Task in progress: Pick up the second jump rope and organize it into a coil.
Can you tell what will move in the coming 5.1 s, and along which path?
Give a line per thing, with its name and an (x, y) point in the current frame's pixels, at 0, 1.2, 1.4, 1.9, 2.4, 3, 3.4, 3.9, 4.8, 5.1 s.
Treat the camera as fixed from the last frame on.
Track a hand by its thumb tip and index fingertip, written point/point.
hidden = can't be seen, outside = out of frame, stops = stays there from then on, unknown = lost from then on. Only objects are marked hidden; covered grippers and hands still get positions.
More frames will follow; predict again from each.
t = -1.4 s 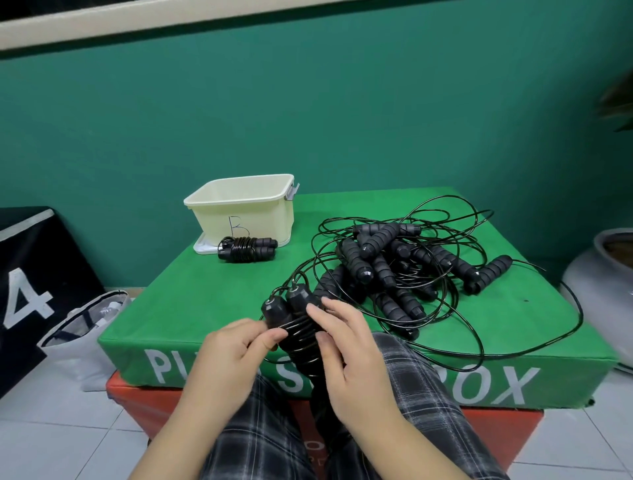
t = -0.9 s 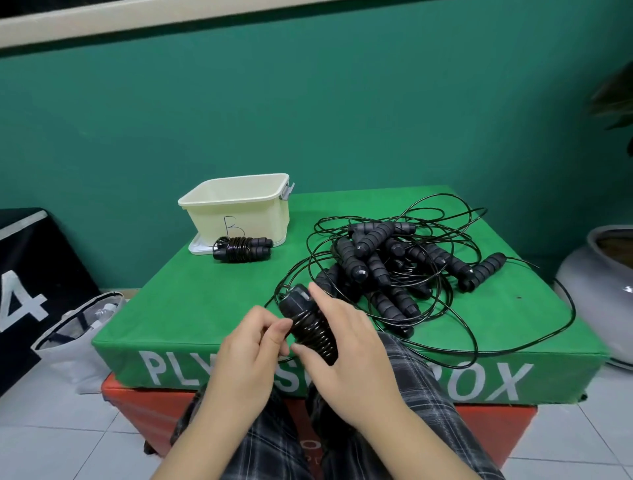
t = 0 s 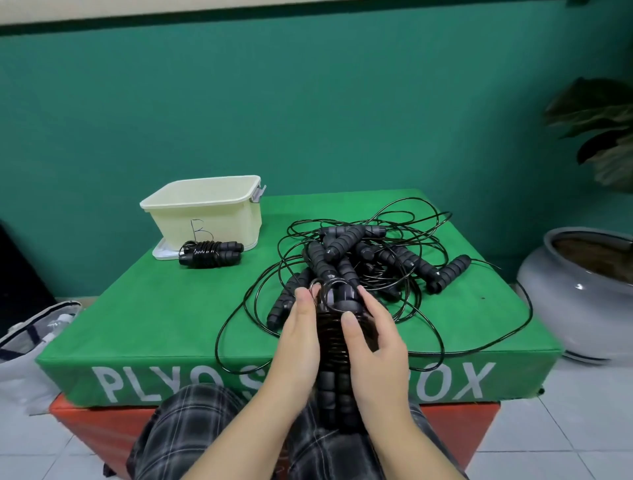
black jump rope with foam handles: (337, 346) (370, 360) (382, 357) (376, 355) (377, 366) (373, 366) (378, 369) (375, 368) (378, 363) (378, 337)
left hand: (312, 280)/(331, 284) (374, 320)/(346, 310) (384, 326)/(360, 302) (368, 319)/(363, 300) (376, 330)/(373, 320) (369, 327)/(366, 314) (376, 328)/(372, 318) (368, 326)/(367, 318) (371, 331)/(367, 312) (367, 315)/(380, 301)
right hand: (340, 315)/(352, 288) (426, 314)/(409, 324) (439, 307)/(420, 323) (376, 323)/(409, 269) (387, 315)/(391, 278) (396, 309)/(414, 298) (394, 308)/(416, 260) (376, 320)/(380, 297) (387, 320)/(385, 296) (394, 303)/(388, 277)

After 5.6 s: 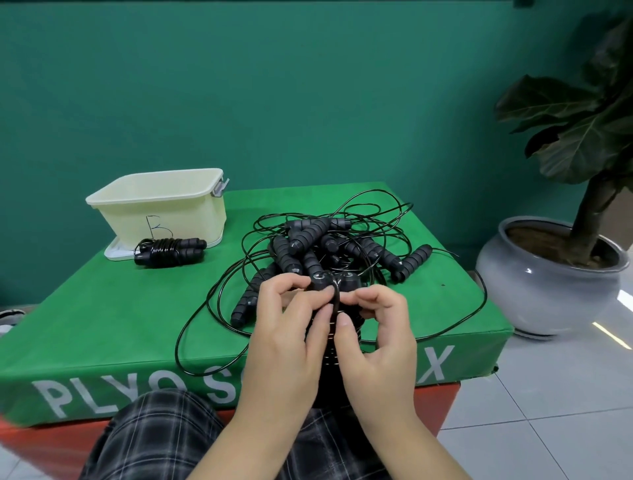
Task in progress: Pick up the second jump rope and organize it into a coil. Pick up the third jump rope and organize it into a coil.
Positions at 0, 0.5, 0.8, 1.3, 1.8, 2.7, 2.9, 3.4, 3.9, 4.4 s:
black jump rope with foam handles: (332, 336) (321, 325) (316, 323) (309, 300) (294, 286) (260, 285) (235, 287) (174, 272) (176, 266) (163, 264)
left hand: (328, 305)/(328, 286) (285, 296)/(294, 294) (279, 295)/(287, 289) (277, 294)/(275, 295) (294, 313)/(281, 319) (233, 330)/(246, 272) (215, 323)/(224, 268) (166, 289)/(168, 252) (165, 279)/(168, 244) (207, 268)/(190, 235)
right hand: (340, 319)/(352, 293) (284, 353)/(325, 279) (288, 344)/(323, 278) (282, 312)/(324, 258) (282, 311)/(305, 275) (233, 307)/(262, 263) (208, 306)/(227, 262) (212, 270)/(220, 249) (218, 277)/(222, 265) (222, 273)/(224, 255)

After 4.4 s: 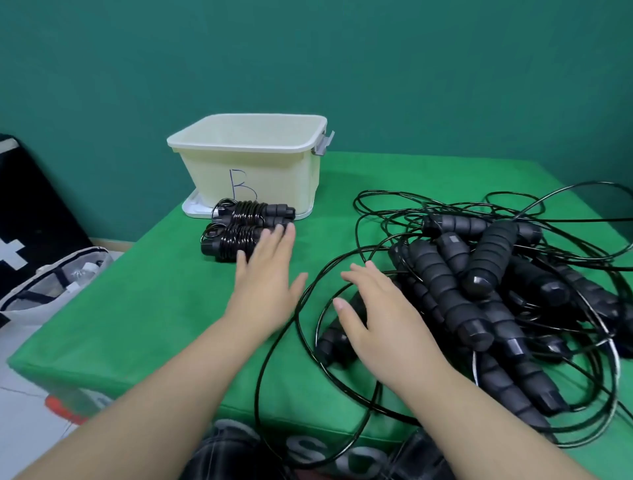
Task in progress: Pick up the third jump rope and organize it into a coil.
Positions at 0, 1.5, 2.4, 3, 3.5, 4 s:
black jump rope with foam handles: (485, 269) (459, 270) (524, 283) (603, 244) (539, 313) (559, 179)
left hand: (304, 268)/(287, 216) (534, 325)/(462, 275) (508, 337)/(458, 291) (581, 326)/(544, 265) outside/(583, 306) outside
right hand: (335, 293)/(336, 259) (520, 239)/(467, 223) (601, 258)/(601, 235) outside (611, 339)/(579, 271) outside

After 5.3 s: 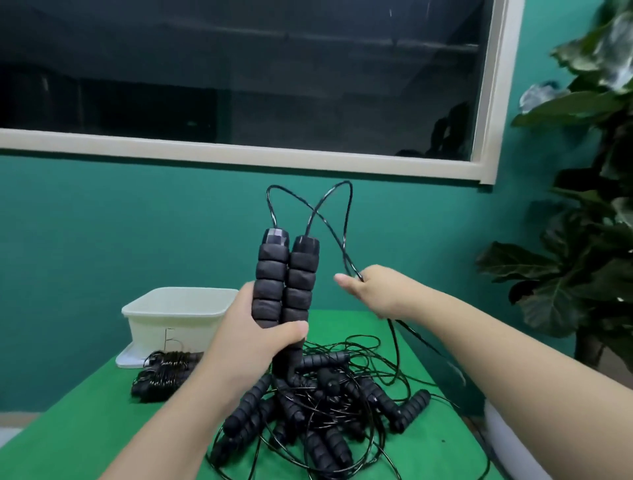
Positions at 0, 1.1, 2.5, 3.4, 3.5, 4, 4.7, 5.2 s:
black jump rope with foam handles: (284, 292) (216, 304) (244, 440) (301, 469) (296, 472) outside outside outside
left hand: (309, 331)/(291, 299) (240, 331)/(227, 313) (260, 468)/(255, 431) outside/(316, 465) outside/(305, 456) (263, 467)/(245, 422) (311, 475)/(308, 413) (331, 469)/(325, 448)
right hand: (335, 279)/(363, 297) (385, 282)/(381, 282) (384, 313)/(367, 286) (306, 464)/(295, 452) (302, 474)/(295, 448) outside/(244, 446) outside/(306, 446) outside/(319, 448)

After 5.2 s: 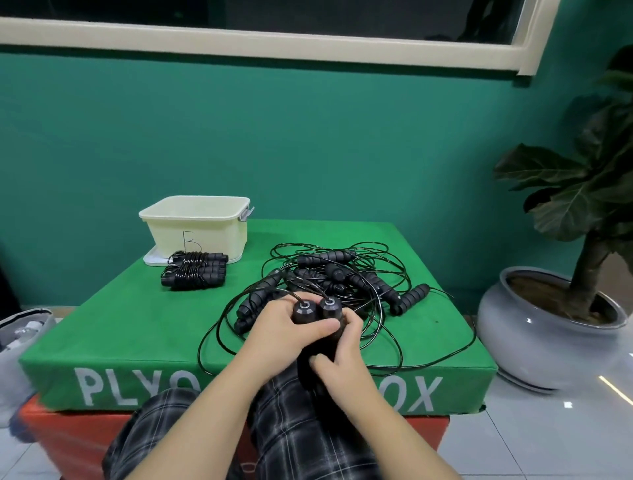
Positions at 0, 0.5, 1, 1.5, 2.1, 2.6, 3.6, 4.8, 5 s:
black jump rope with foam handles: (319, 335) (294, 324) (277, 334) (271, 339) (321, 290) (389, 244) (455, 189) (314, 229) (304, 226)
left hand: (334, 325)/(330, 309) (282, 314)/(273, 349) (265, 299)/(263, 302) (234, 294)/(208, 326) (276, 320)/(288, 286) (316, 324)/(336, 327) (303, 167)/(306, 175) (324, 252)/(293, 276) (309, 271)/(312, 301)
right hand: (311, 360)/(325, 313) (292, 354)/(298, 333) (279, 367)/(288, 331) (283, 363)/(279, 348) (295, 299)/(290, 300) (345, 263)/(351, 257) (400, 217)/(408, 209) (323, 249)/(347, 229) (310, 257)/(333, 251)

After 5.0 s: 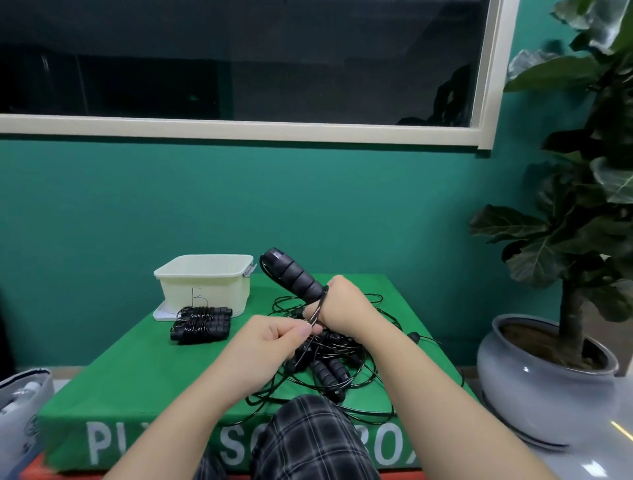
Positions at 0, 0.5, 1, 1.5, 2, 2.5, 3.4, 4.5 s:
black jump rope with foam handles: (302, 284) (285, 327) (262, 361) (255, 371) (282, 372) (271, 365) (272, 363) (279, 363)
left hand: (306, 320)/(309, 344) (265, 347)/(268, 372) (247, 381)/(248, 391) (250, 385)/(249, 413) (264, 377)/(263, 364) (267, 384)/(268, 397) (265, 371)/(250, 389) (271, 385)/(286, 388)
right hand: (307, 309)/(326, 304) (284, 358)/(282, 353) (254, 393)/(256, 391) (258, 381)/(270, 375) (246, 412)/(257, 382) (262, 396)/(284, 352) (274, 381)/(270, 370) (273, 386)/(296, 350)

